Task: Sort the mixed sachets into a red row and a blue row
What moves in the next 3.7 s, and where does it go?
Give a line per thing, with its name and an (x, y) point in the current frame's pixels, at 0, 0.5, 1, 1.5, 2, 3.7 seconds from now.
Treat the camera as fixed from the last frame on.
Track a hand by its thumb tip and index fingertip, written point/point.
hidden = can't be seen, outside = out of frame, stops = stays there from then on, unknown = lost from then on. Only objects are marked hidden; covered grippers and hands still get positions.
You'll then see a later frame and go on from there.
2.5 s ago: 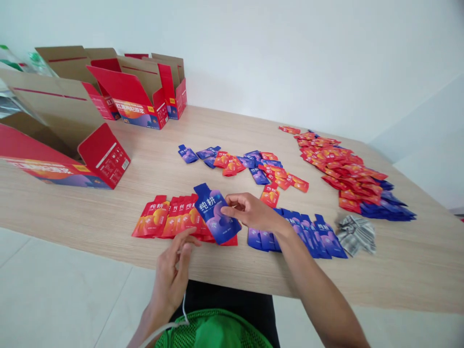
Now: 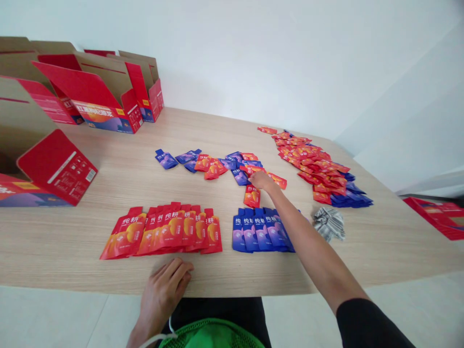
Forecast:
red sachet: (252, 196) (251, 197) (221, 229) (138, 233) stops
left hand: (186, 269)/(192, 272) (184, 270)/(193, 273) (192, 268)/(188, 239) (141, 232)/(133, 244) (140, 225)/(130, 230) (151, 265)/(163, 267)
right hand: (247, 179)/(251, 181) (254, 182)/(255, 185) (226, 203)/(227, 208) (218, 216)/(217, 204) (243, 220)/(240, 210) (213, 175)/(216, 181)

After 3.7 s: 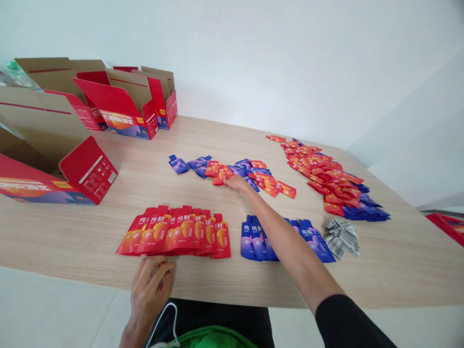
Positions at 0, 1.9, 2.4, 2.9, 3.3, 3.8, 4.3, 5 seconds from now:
red sachet: (224, 177) hidden hidden (117, 238) (117, 238) (117, 238) hidden hidden
red sachet: hidden (232, 175) (232, 175) (226, 174) (237, 175) (143, 254) (118, 232) (127, 231)
right hand: (223, 181)/(226, 187) (212, 279)/(209, 301) (249, 189)/(246, 198) (231, 177)/(233, 184) (246, 177)/(244, 185) (158, 265)/(155, 276) (172, 288)/(168, 309) (219, 259)/(215, 278)

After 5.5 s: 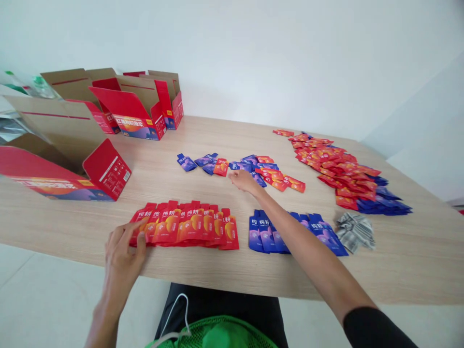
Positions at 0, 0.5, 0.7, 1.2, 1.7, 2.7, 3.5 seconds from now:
red sachet: (221, 167) (221, 165) (222, 169) (181, 213) (177, 217) (170, 222) (167, 224)
left hand: (141, 232)/(143, 222) (138, 249)/(140, 243) (134, 249)/(136, 244) (162, 223)/(169, 224) unknown
right hand: (229, 175)/(230, 183) (216, 172)/(223, 171) (222, 171)/(227, 170) (190, 209)/(191, 219) (191, 247)/(187, 262) (216, 236)/(215, 253) (268, 184)/(267, 182)

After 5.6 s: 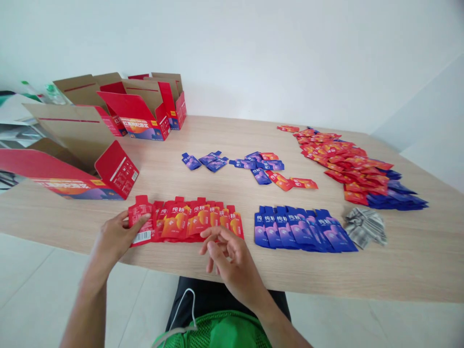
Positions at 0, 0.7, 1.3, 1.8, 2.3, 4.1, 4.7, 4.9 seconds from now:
red sachet: (280, 181) (280, 181) (280, 181) (280, 181) (280, 181) (281, 188) (171, 254) (156, 228)
right hand: (205, 240)/(199, 241) (244, 231)/(237, 238) (251, 230)/(245, 237) (264, 233)/(257, 242) (261, 236)/(255, 246) (279, 197)/(283, 196) (169, 282)/(181, 234) (184, 270)/(187, 232)

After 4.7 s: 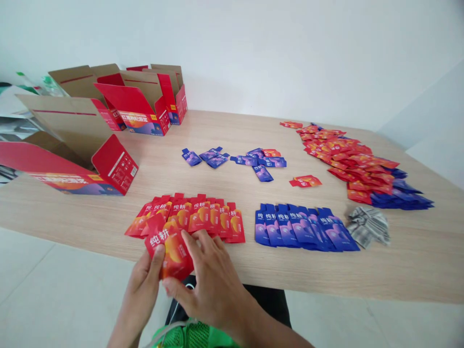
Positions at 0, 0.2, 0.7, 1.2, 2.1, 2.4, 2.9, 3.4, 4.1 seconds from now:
red sachet: (170, 251) (155, 225) (159, 216) (157, 215) (167, 217) (167, 217) (167, 217) (167, 217) hidden
red sachet: (306, 182) (306, 182) (306, 182) (306, 182) (304, 181) (302, 183) (309, 189) (224, 205) (195, 215)
left hand: (165, 241)/(170, 250) (155, 215)/(155, 222) (166, 207)/(162, 209) (164, 208)/(161, 208) (215, 262)/(224, 267) (216, 262)/(225, 269) (213, 263)/(222, 268) (176, 238)/(185, 235) (183, 226)/(189, 217)
right hand: (168, 279)/(180, 232) (183, 268)/(186, 229) (215, 240)/(208, 224) (233, 227)/(226, 218) (313, 187)/(301, 177) (309, 192)/(304, 184) (305, 183)/(315, 188) (223, 201)/(233, 208) (194, 217)/(207, 223)

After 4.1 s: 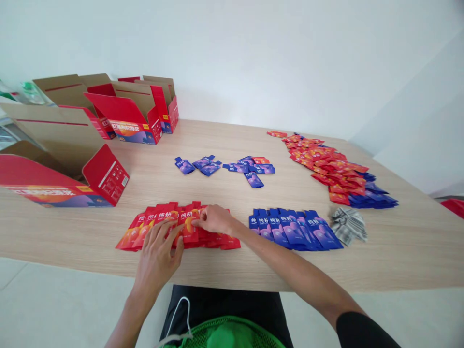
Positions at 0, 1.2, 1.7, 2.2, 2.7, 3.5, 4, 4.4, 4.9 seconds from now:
red sachet: (261, 160) (262, 155) (246, 256) (187, 262) (174, 224) stops
left hand: (179, 235)/(184, 226) (203, 270)/(215, 272) (205, 252)/(210, 234) (185, 255)/(181, 268) (169, 224)/(166, 226) (170, 226)/(165, 228) (169, 224)/(165, 225) (201, 256)/(209, 253) (249, 282)/(259, 288)
right hand: (189, 226)/(203, 231) (267, 149)/(268, 149) (251, 221)/(251, 232) (203, 259)/(201, 277) (182, 241)/(179, 256) (179, 242)/(183, 262) (175, 248)/(184, 270) (244, 267)/(269, 298) (337, 214)/(343, 208)

